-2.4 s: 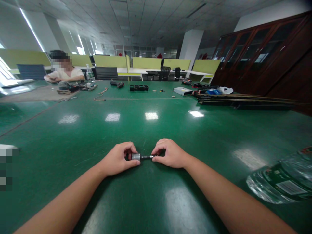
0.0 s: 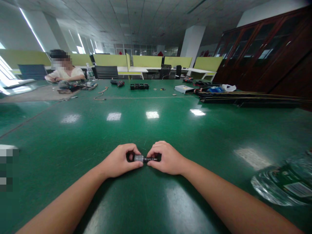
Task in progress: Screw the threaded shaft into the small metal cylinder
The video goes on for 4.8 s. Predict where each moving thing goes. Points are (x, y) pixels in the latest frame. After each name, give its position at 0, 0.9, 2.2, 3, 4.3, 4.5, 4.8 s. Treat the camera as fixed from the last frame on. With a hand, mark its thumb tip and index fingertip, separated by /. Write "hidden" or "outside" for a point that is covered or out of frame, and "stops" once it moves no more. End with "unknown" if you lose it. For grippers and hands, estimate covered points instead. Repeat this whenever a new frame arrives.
black spiral-threaded piece: (151, 159) (161, 151) (151, 158) (151, 159) (153, 158) (153, 157) (156, 155)
right hand: (149, 164)/(149, 161) (159, 154)/(158, 152) (147, 163)/(145, 159) (149, 166)/(147, 160) (149, 163)/(150, 159) (150, 162)/(151, 158) (152, 158)/(153, 156)

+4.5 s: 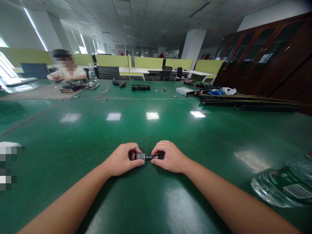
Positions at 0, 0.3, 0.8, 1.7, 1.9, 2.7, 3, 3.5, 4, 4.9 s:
black spiral-threaded piece: (155, 157) (158, 155) (162, 151) (152, 159) (152, 158) (152, 159) (153, 159) (154, 158) (159, 157) (152, 157)
right hand: (152, 161)/(153, 158) (154, 158)/(154, 156) (159, 155)/(159, 153) (150, 162)/(147, 159) (150, 162)/(147, 159) (149, 164)/(146, 159) (150, 164)/(147, 160) (150, 163)/(149, 160) (155, 161)/(155, 160) (150, 160)/(148, 155)

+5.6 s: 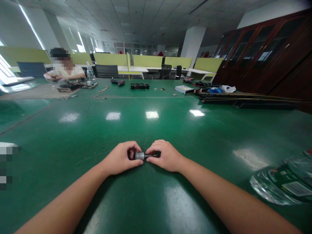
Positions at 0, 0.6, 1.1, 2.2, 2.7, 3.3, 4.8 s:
black spiral-threaded piece: (151, 155) (151, 156) (151, 157) (159, 154) (162, 151) (159, 153) (150, 154)
right hand: (147, 160)/(146, 156) (149, 161)/(148, 157) (148, 161)/(146, 157) (155, 158)/(153, 157) (159, 154)/(157, 153) (156, 158)/(155, 156) (146, 159)/(143, 154)

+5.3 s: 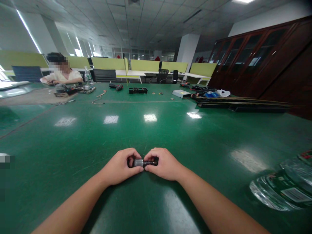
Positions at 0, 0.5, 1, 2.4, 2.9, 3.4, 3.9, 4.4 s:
black spiral-threaded piece: (150, 163) (150, 163) (151, 163) (160, 159) (151, 162) stops
right hand: (146, 168)/(144, 163) (145, 167)/(143, 163) (148, 168)/(145, 164) (156, 165)/(155, 162) (150, 166)/(143, 156) (148, 168)/(144, 164) stops

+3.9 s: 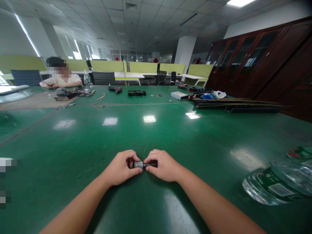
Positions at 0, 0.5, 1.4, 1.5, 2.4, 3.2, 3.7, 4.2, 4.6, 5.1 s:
black spiral-threaded piece: (150, 164) (150, 165) (154, 164) (154, 164) (160, 161) (151, 165) (150, 165) (151, 164) (154, 162) (162, 157)
right hand: (147, 168)/(143, 166) (149, 169)/(145, 166) (151, 169)/(149, 166) (152, 169)/(150, 166) (157, 166)/(153, 163) (147, 169)/(145, 166) (147, 169)/(144, 166) (149, 169)/(146, 166) (152, 167)/(149, 164) (160, 162)/(158, 159)

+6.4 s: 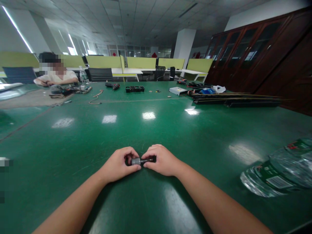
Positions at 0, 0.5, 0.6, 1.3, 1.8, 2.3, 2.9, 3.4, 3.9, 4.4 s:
black spiral-threaded piece: (147, 161) (147, 160) (147, 160) (149, 160) (149, 160) (154, 158) (155, 157) (148, 160) stops
right hand: (145, 165)/(141, 161) (146, 164)/(142, 162) (146, 164)/(142, 162) (147, 165)/(144, 162) (147, 166)/(146, 161) (152, 163)/(150, 160) (150, 162)/(149, 159) (146, 163)/(143, 160) (145, 164)/(142, 160) (147, 165)/(144, 162)

